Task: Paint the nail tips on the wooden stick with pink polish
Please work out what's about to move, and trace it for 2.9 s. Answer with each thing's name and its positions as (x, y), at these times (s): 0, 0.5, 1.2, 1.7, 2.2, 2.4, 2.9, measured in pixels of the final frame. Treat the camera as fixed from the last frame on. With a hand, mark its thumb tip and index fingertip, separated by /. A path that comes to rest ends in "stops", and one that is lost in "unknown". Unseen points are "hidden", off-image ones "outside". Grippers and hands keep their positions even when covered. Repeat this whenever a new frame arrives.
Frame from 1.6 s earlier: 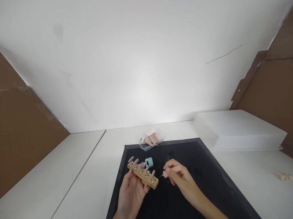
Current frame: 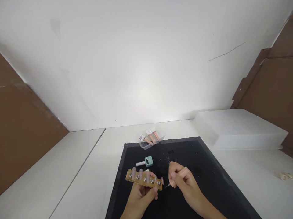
wooden stick with nail tips: (144, 180) (147, 184) stops
left hand: (158, 186)/(155, 178) (161, 192)/(158, 184) (161, 191)/(158, 182) (163, 195)/(160, 186) (164, 194)/(160, 185) (164, 194)/(160, 184) (164, 192)/(160, 184)
right hand: (171, 171)/(176, 192) (167, 168)/(174, 189) (169, 170)/(174, 188) (171, 164)/(172, 178) (168, 168)/(173, 183) (169, 164)/(175, 180) (167, 171)/(177, 192)

